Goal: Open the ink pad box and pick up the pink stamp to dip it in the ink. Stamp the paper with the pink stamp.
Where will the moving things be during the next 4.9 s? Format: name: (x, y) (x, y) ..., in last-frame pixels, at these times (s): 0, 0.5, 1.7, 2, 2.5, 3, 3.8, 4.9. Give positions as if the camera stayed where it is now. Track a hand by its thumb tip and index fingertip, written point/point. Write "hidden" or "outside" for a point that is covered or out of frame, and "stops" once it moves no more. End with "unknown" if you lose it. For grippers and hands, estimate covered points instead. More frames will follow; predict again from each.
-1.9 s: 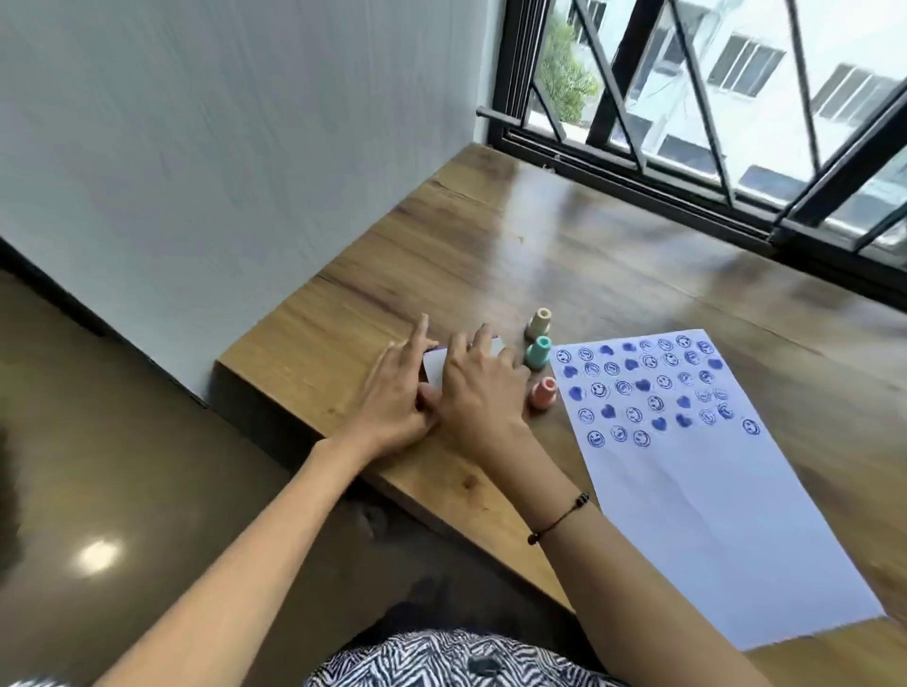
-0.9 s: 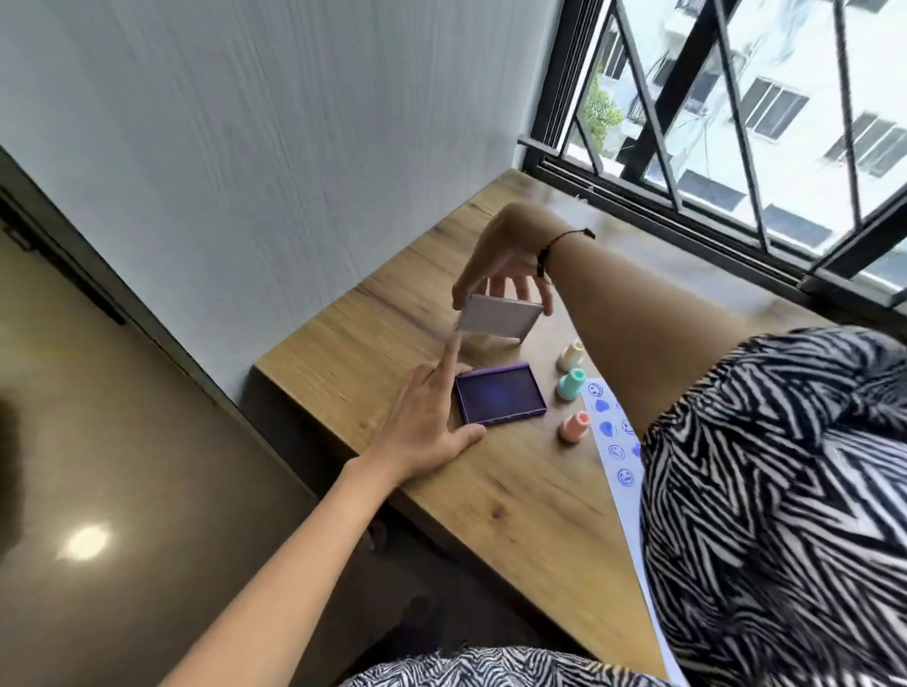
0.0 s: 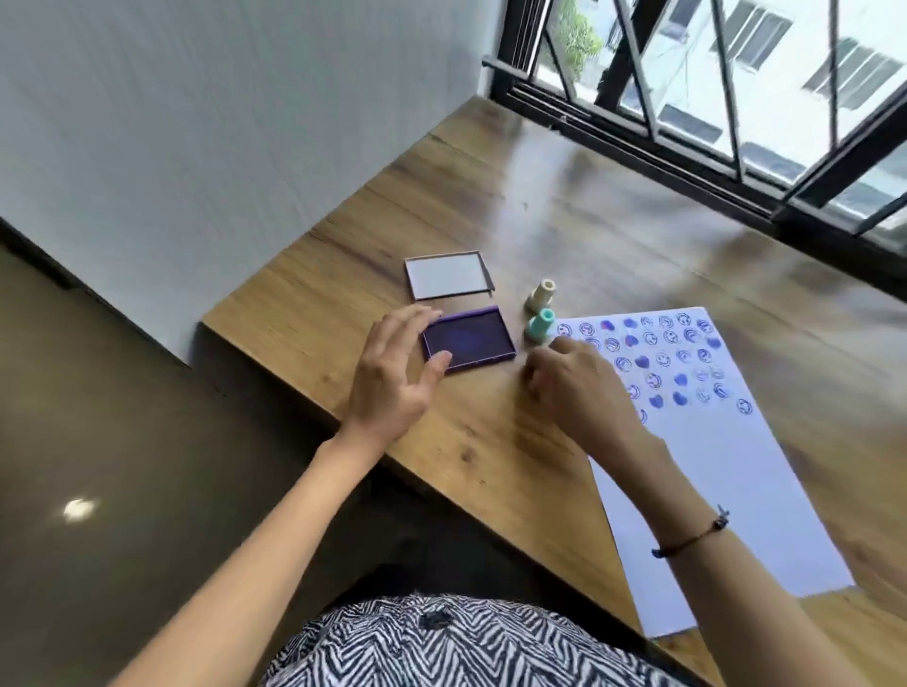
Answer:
pink stamp: (530, 374) (484, 358) hidden hidden (631, 407) (598, 435) (669, 426) (601, 427)
pink stamp cap: hidden (467, 357) (418, 343) (420, 342) (589, 412) (587, 407) (584, 413) (578, 425)
left hand: (442, 349)/(431, 311) (466, 368)/(464, 338) (424, 354)/(421, 338) (427, 349)/(422, 333) (594, 431)/(581, 401) (587, 413)/(579, 396) (590, 422)/(578, 402) (579, 434)/(592, 425)
right hand: (542, 371)/(540, 373) (480, 356)/(476, 349) (467, 319)/(463, 320) (465, 328)/(454, 324) (624, 404)/(619, 397) (603, 421)/(607, 422) (649, 422)/(658, 420) (579, 422)/(587, 422)

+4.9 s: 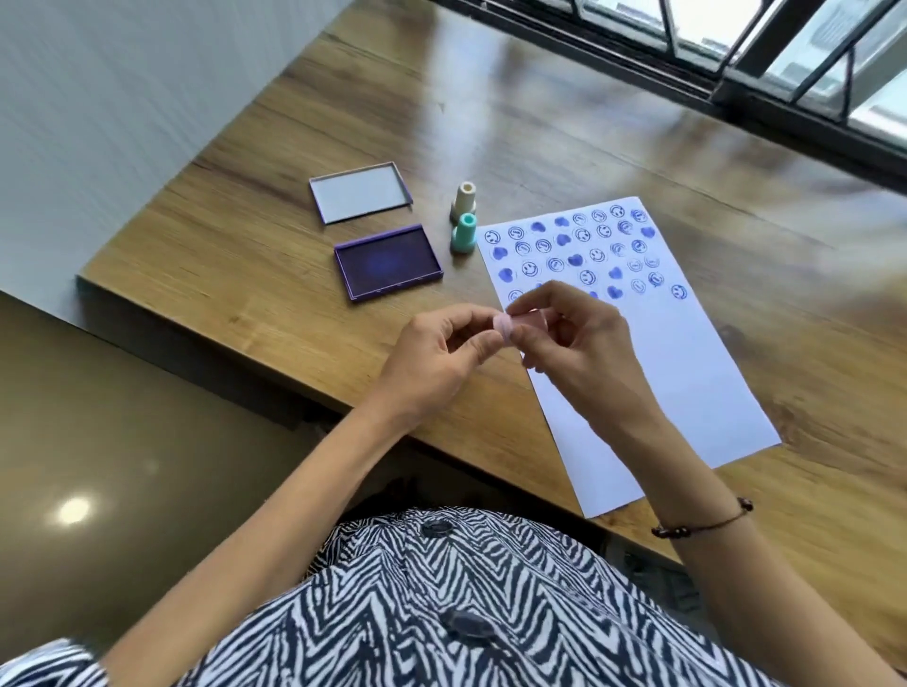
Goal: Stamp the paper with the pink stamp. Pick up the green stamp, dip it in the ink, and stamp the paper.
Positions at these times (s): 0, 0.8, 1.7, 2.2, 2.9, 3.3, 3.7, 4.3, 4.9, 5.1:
pink stamp: (526, 324) (483, 359) stops
green stamp: (463, 234) (463, 238) (418, 227) (378, 249) (375, 258) (563, 287) (576, 327) (558, 330) (569, 325) (644, 292)
green stamp cap: hidden hidden (343, 297) (342, 283) (343, 281) (494, 257) (525, 279) (514, 284) stops
left hand: (504, 335)/(516, 324) (405, 286)/(412, 266) (339, 289)/(345, 296) (350, 284)/(342, 270) (350, 285)/(343, 274) (492, 259)/(496, 246) (526, 281)/(522, 267) (515, 285)/(514, 272) stops
right hand: (499, 321)/(507, 320) (474, 226)/(466, 214) (419, 225)/(408, 218) (384, 237)/(375, 236) (377, 253)/(370, 251) (554, 291)/(554, 279) (578, 325)/(577, 309) (574, 317)/(569, 313) (576, 318)/(570, 310) (635, 295)/(633, 286)

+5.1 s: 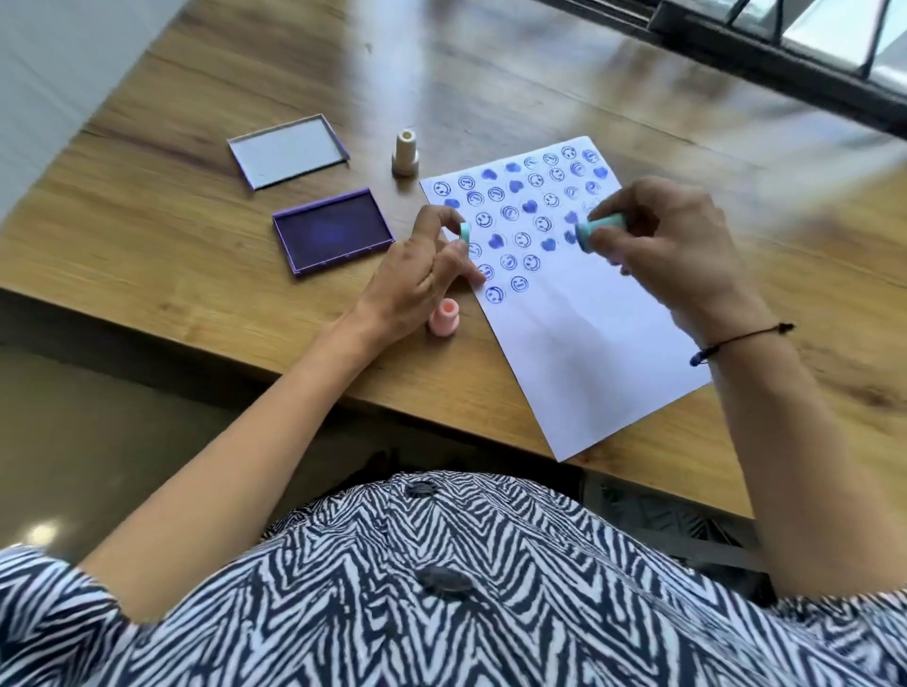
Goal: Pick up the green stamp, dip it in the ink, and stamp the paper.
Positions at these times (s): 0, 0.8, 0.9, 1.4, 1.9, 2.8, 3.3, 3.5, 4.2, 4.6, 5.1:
green stamp: (599, 229) (471, 229) (464, 233) (460, 189) (539, 180) (569, 255) (572, 267) (570, 261) (310, 228) (293, 227) (381, 127)
green stamp cap: (465, 232) (444, 229) (439, 235) (430, 196) (438, 220) (473, 237) (471, 240) (455, 230) (300, 283) (303, 275) (352, 241)
left hand: (464, 237)/(465, 226) (446, 240)/(456, 217) (436, 243)/(445, 220) (434, 205)/(439, 190) (444, 224)/(449, 211) (472, 233)/(483, 226) (466, 233)/(480, 227) (451, 229)/(462, 222) (294, 281)/(310, 277) (297, 271)/(311, 267) (352, 230)/(363, 233)
right hand: (590, 234)/(588, 224) (465, 230)/(463, 212) (456, 234)/(450, 218) (455, 191)/(448, 168) (527, 202)/(527, 182) (556, 255)/(555, 248) (566, 266)/(562, 263) (560, 262)/(558, 257) (318, 216)/(317, 214) (306, 214)/(305, 208) (393, 134)/(383, 130)

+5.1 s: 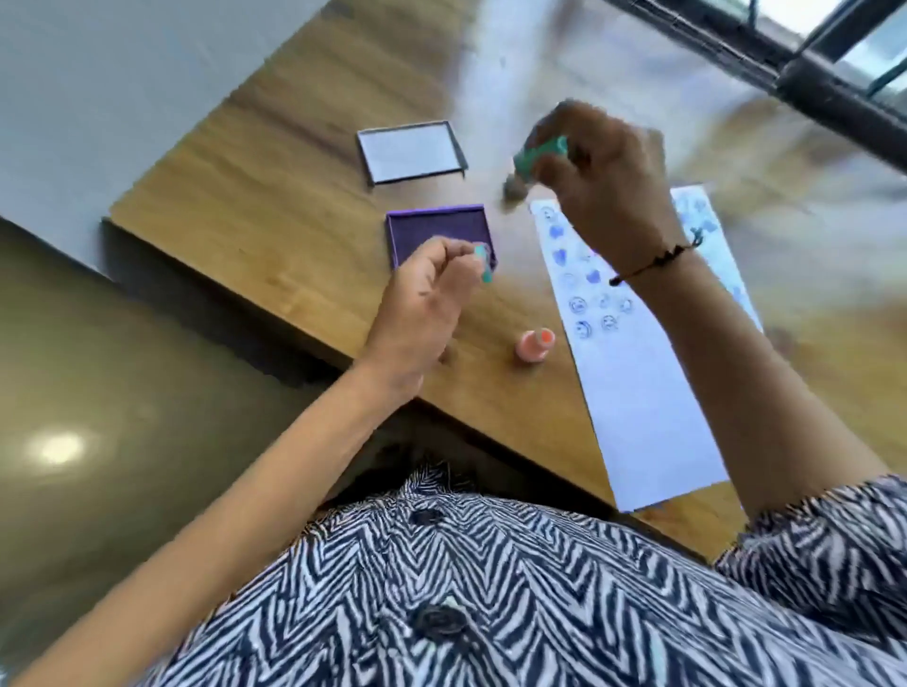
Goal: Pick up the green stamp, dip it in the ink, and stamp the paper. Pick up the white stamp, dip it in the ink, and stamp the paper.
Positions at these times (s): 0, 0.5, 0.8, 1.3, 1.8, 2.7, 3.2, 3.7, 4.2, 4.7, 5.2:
green stamp: (539, 156) (649, 315) (663, 310) (632, 329) (718, 321) (598, 242) (535, 286) (533, 296) stops
cream-white stamp: (516, 187) (516, 187) (516, 187) (516, 187) (516, 187) (516, 187) (516, 187) (515, 183) (464, 243) (447, 141) (439, 242)
green stamp cap: (483, 261) (627, 281) (624, 281) (622, 283) (618, 282) (575, 240) hidden hidden hidden hidden hidden
white stamp cap: hidden hidden hidden hidden hidden hidden hidden hidden (446, 245) (399, 242) (412, 260)
left hand: (490, 251)/(492, 254) (627, 268)/(628, 270) (626, 272)/(622, 273) (624, 272)/(618, 271) (623, 271)/(624, 273) (569, 243)/(582, 241) (493, 261)/(503, 266) (467, 248)/(481, 247) (443, 238)/(447, 243) (388, 224)/(405, 245) (417, 257)/(422, 264)
right hand: (539, 161)/(529, 155) (655, 316)/(659, 305) (674, 305)/(674, 296) (645, 321)/(641, 307) (725, 324)/(717, 312) (600, 237)/(605, 231) (538, 291)/(526, 269) (527, 178)/(517, 172) (461, 238)/(449, 229) (459, 138)/(435, 134) (443, 224)/(430, 227)

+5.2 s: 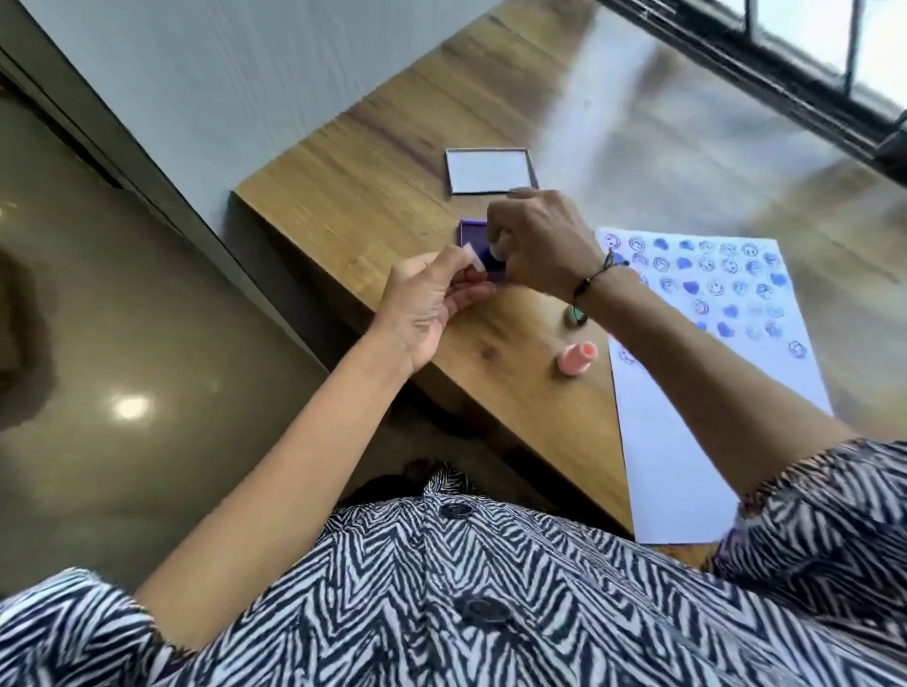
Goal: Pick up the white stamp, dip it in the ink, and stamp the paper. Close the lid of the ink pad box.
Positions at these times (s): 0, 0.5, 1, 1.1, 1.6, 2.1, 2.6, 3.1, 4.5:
cream-white stamp: (500, 249) (503, 238) (753, 352) (739, 358) (720, 346) (808, 328) (784, 322) (777, 342) (543, 310)
white stamp cap: (473, 258) (481, 264) hidden hidden hidden (710, 294) (735, 298) (707, 304) hidden
left hand: (479, 256)/(481, 262) (479, 257)/(486, 268) (730, 291)/(720, 290) (706, 302)/(680, 299) (703, 299)/(687, 291) (711, 292)/(711, 301) (737, 300)/(737, 300) (713, 305)/(709, 305) (471, 235)/(487, 218)
right hand: (507, 233)/(495, 235) (512, 223)/(495, 222) (764, 348)/(746, 340) (765, 352)/(741, 344) (746, 334)/(728, 333) (793, 325)/(813, 318) (771, 320)/(792, 312) (766, 341)/(779, 329) (498, 216)/(543, 204)

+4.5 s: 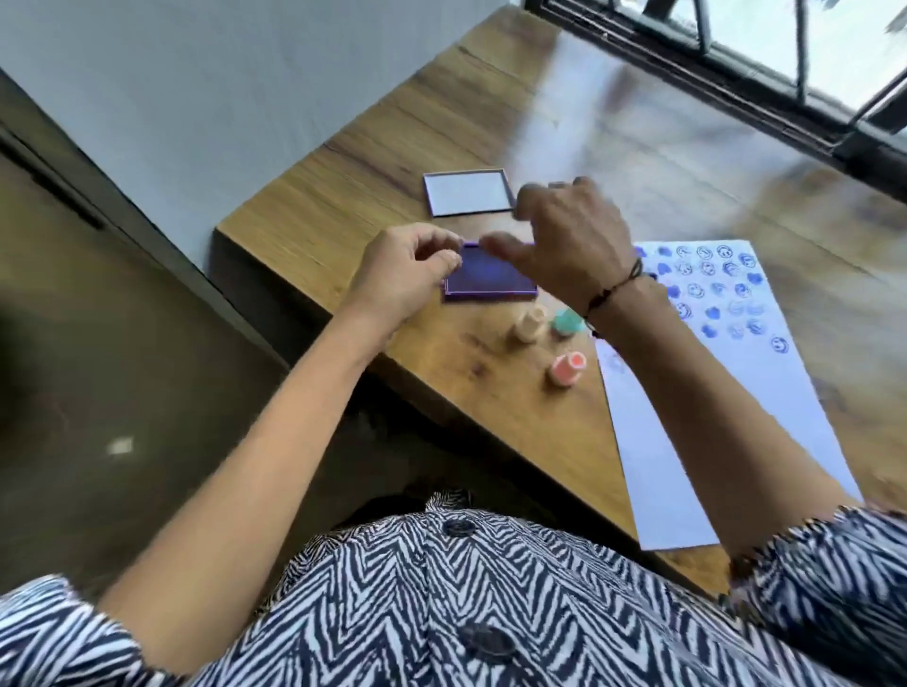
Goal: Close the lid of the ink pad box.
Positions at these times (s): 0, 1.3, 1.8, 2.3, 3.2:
white ink pad lid: (468, 193) (515, 200) (512, 202) (489, 227) (482, 228)
left hand: (453, 257)/(468, 239) (475, 182)/(472, 173) (468, 307)/(459, 189) (477, 258)/(434, 159) (486, 269)/(436, 166)
right hand: (478, 237)/(522, 222) (490, 155)/(520, 193) (508, 201)/(548, 175) (453, 244)/(516, 217) (451, 248)/(512, 211)

